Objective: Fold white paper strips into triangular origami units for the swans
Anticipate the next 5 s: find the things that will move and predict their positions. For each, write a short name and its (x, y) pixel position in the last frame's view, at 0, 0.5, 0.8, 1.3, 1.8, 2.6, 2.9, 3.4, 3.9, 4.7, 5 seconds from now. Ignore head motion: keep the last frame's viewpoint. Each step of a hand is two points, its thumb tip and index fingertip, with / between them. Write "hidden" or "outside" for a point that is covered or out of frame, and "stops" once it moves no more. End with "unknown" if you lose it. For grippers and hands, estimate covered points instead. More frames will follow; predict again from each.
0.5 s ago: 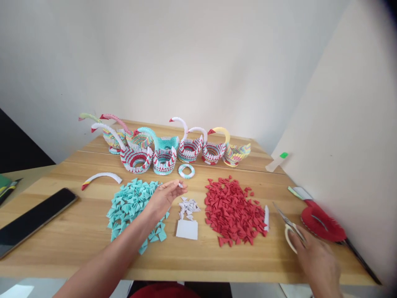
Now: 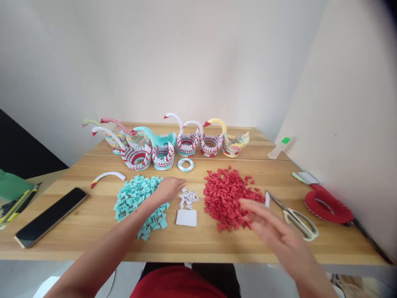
left hand: (186, 184)/(188, 183) (183, 188)/(188, 191) (174, 195)/(183, 193) (158, 229)/(164, 216) (162, 215)/(167, 205) (161, 185)/(162, 184) (158, 193)/(161, 192) (159, 190)/(157, 191) (153, 187)/(152, 190) (158, 191)/(160, 190) (161, 196)/(163, 194)
right hand: (257, 223)/(248, 207) (204, 297)/(193, 294) (190, 226)/(190, 218) (193, 220)/(188, 217) (192, 221)/(188, 221) (193, 221)/(188, 222) (189, 224)/(187, 213) (156, 194)/(161, 191) (165, 190)/(165, 190) (166, 190)/(160, 191) (162, 193)/(160, 188)

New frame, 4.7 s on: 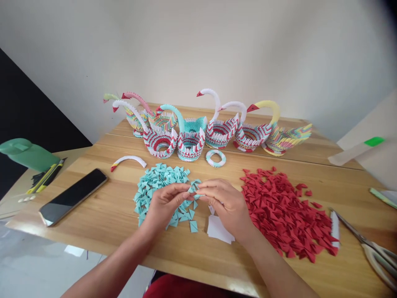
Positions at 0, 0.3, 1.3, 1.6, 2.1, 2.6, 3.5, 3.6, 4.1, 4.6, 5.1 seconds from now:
turquoise origami units being joined: (194, 193) (196, 197) (197, 199) (193, 200) (195, 194) (198, 195) (203, 197) (203, 199) (201, 196) (195, 195) hidden
left hand: (191, 193)/(191, 190) (193, 199)/(195, 196) (194, 201)/(196, 201) (190, 198)/(193, 202) (177, 187)/(178, 190) (174, 187)/(177, 186) (201, 196)/(203, 202) (201, 197)/(203, 205) (196, 196)/(201, 196) (193, 193)/(192, 199) (140, 174)/(146, 169)
right hand: (203, 194)/(195, 195) (197, 197)/(194, 189) (198, 199)/(198, 200) (196, 197)/(197, 203) (193, 198)/(190, 190) (190, 199)/(193, 204) (204, 199)/(203, 199) (204, 199)/(203, 203) (206, 194)/(206, 199) (198, 195)/(198, 198) (203, 183)/(197, 178)

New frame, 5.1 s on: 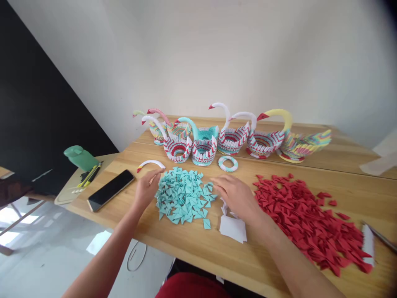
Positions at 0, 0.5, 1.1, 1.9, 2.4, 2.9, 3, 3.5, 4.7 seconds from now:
turquoise origami units being joined: hidden hidden hidden (199, 176) (199, 181) (203, 186) (204, 187) (203, 188) hidden
left hand: (161, 174)/(166, 171) (167, 173)/(172, 170) (184, 159)/(190, 153) (193, 172)/(198, 167) (199, 181)/(201, 182) (202, 186)/(202, 187) (203, 187)/(202, 189) (200, 185)/(200, 192) (155, 155)/(165, 157)
right hand: (215, 184)/(209, 180) (201, 177)/(197, 178) (205, 173)/(201, 175) (204, 178)/(199, 172) (204, 183)/(198, 176) (205, 186)/(203, 186) (206, 187)/(204, 188) (208, 187)/(204, 190) (175, 181)/(172, 179)

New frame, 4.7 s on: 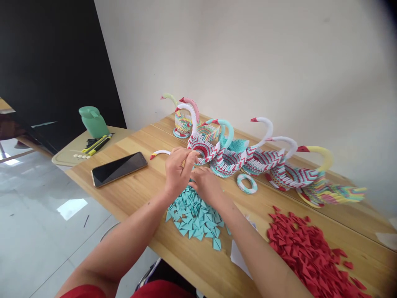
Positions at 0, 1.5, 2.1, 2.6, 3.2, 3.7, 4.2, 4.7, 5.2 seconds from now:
turquoise origami units being joined: hidden (249, 236) (247, 238) (230, 244) (236, 221) (232, 219) (229, 217) (225, 215) (233, 244)
left hand: (194, 153)/(201, 158) (229, 223)/(241, 213) (238, 242)/(260, 223) (230, 240)/(229, 252) (187, 180)/(183, 185) (188, 181)/(185, 185) (192, 182)/(187, 186) (218, 212)/(221, 213) (226, 245)/(233, 242)
right hand: (189, 183)/(187, 180) (256, 237)/(251, 234) (250, 240)/(243, 234) (230, 248)/(228, 244) (242, 218)/(238, 223) (216, 199)/(209, 194) (219, 205)/(211, 200) (229, 220)/(223, 208) (234, 245)/(234, 253)

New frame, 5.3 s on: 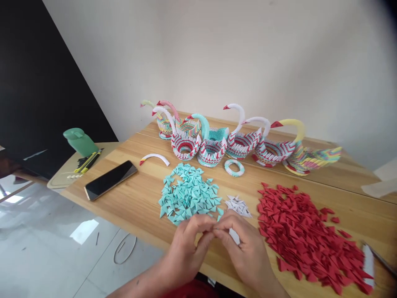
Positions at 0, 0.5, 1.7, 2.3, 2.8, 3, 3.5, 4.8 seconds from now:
turquoise origami units being joined: hidden hidden (210, 203) (200, 218) hidden hidden hidden (214, 204)
left hand: (209, 228)/(215, 224) (184, 190)/(187, 188) (207, 202)/(206, 205) (196, 225)/(201, 212) (178, 173)/(179, 176) (173, 167)/(175, 170) (183, 172)/(184, 173) (197, 185)/(198, 189)
right hand: (216, 225)/(216, 236) (220, 214)/(213, 218) (214, 200)/(211, 207) (201, 217)/(207, 225) (206, 202)/(202, 196) (220, 192)/(213, 184) (223, 189)/(216, 184) (215, 201)/(214, 204)

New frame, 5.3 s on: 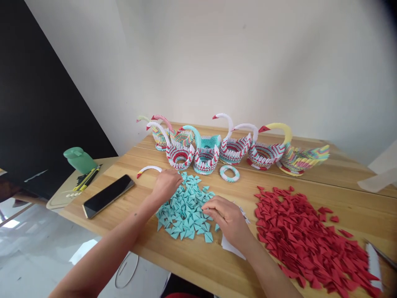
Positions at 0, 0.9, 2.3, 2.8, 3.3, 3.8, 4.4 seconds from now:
turquoise origami units being joined: (206, 206) (205, 198) hidden hidden (205, 208) hidden hidden
left hand: (183, 179)/(180, 183) (199, 196)/(198, 196) (184, 176)/(185, 176) (192, 185)/(192, 185) (208, 212)/(207, 219) (184, 178)/(186, 181) (194, 184)/(192, 184)
right hand: (205, 207)/(201, 211) (208, 206)/(201, 193) (206, 209)/(199, 210) (204, 208)/(200, 189) (206, 212)/(201, 207) (205, 212)/(204, 217) (201, 212)/(198, 210)

